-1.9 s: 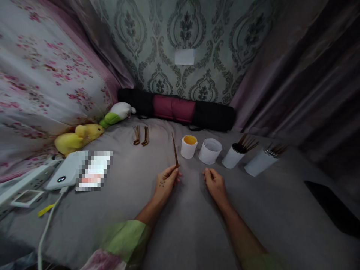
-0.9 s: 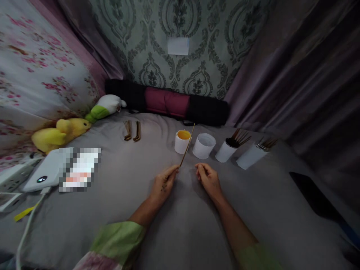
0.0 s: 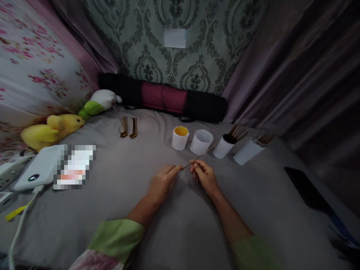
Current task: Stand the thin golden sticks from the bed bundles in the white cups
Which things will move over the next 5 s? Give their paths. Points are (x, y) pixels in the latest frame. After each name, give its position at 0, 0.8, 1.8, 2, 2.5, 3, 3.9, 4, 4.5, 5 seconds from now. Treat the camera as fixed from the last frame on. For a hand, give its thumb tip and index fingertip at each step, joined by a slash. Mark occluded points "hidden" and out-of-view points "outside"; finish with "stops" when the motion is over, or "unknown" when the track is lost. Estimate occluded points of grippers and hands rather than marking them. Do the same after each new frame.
left hand: (177, 175)/(184, 167) (177, 175)/(184, 168) (178, 172)/(182, 166) stops

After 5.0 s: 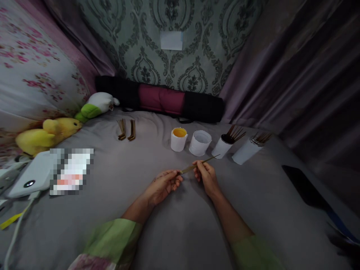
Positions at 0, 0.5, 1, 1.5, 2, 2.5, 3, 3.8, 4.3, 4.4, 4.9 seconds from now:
thin golden stick: (199, 164) (199, 164) (197, 165) (197, 165) (197, 163) (206, 155) (216, 138) (214, 125) (209, 130) (208, 131) (205, 130)
right hand: (199, 162)/(194, 165) (206, 159)/(201, 161) (219, 156)/(213, 158) (220, 156)/(216, 158) (218, 154)/(214, 155) (227, 139)/(222, 142) (242, 114)/(236, 123) (234, 103)/(229, 110) (221, 111)/(217, 115) (219, 112)/(215, 116) (211, 117)/(207, 121)

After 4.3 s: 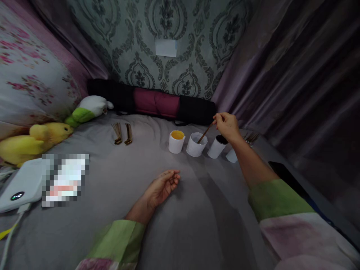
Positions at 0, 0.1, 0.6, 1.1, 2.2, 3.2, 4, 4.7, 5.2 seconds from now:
thin golden stick: (206, 132) (205, 133) (202, 132) (200, 133) (198, 133) stops
right hand: (217, 114)/(213, 118) (214, 115)/(211, 119) (207, 119)/(204, 123) (204, 122)/(201, 125) (201, 120)/(198, 125) (200, 118)/(198, 125) (203, 122)/(199, 129) (186, 150)/(184, 156) (187, 158)/(185, 165)

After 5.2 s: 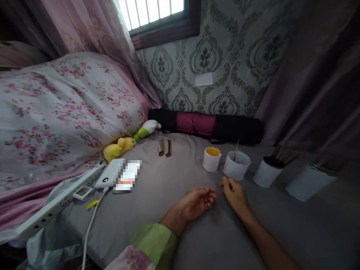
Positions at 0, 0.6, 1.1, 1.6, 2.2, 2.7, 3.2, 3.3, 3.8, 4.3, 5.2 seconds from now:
left hand: (210, 189)/(215, 191) (206, 185)/(210, 186) (188, 163)/(189, 164) unknown

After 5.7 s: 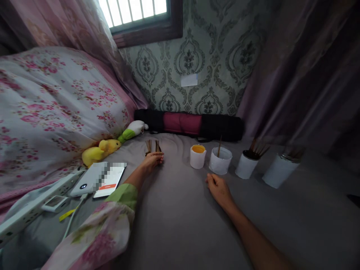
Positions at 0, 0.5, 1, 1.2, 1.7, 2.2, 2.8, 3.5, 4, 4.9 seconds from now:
thin golden stick: (160, 149) (163, 152) (170, 156) (173, 158) (179, 161) (182, 162) (186, 160) (201, 161) (208, 172) (212, 175)
left hand: (163, 157)/(163, 154) (166, 161)/(167, 158) (174, 169)/(175, 165) (177, 172)/(178, 168) (184, 178)/(185, 173) (187, 182)/(188, 176) (188, 182)/(190, 177) (190, 187)/(196, 181) (190, 191)/(197, 184) (190, 192)/(196, 186)

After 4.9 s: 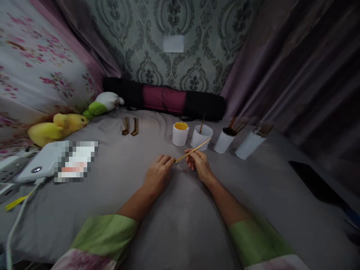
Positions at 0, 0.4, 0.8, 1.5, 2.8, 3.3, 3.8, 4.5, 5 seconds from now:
left hand: (171, 167)/(178, 160) (171, 165)/(177, 160) (171, 162)/(175, 160) (174, 160)/(176, 160) (179, 169)/(182, 167) stops
right hand: (191, 151)/(186, 152) (190, 152)/(185, 153) (191, 152)/(187, 153) (193, 151)/(190, 153) (193, 152)/(190, 155) (195, 151)/(191, 154) (201, 149)/(194, 152) (210, 147)/(203, 149) (213, 146)/(207, 146)

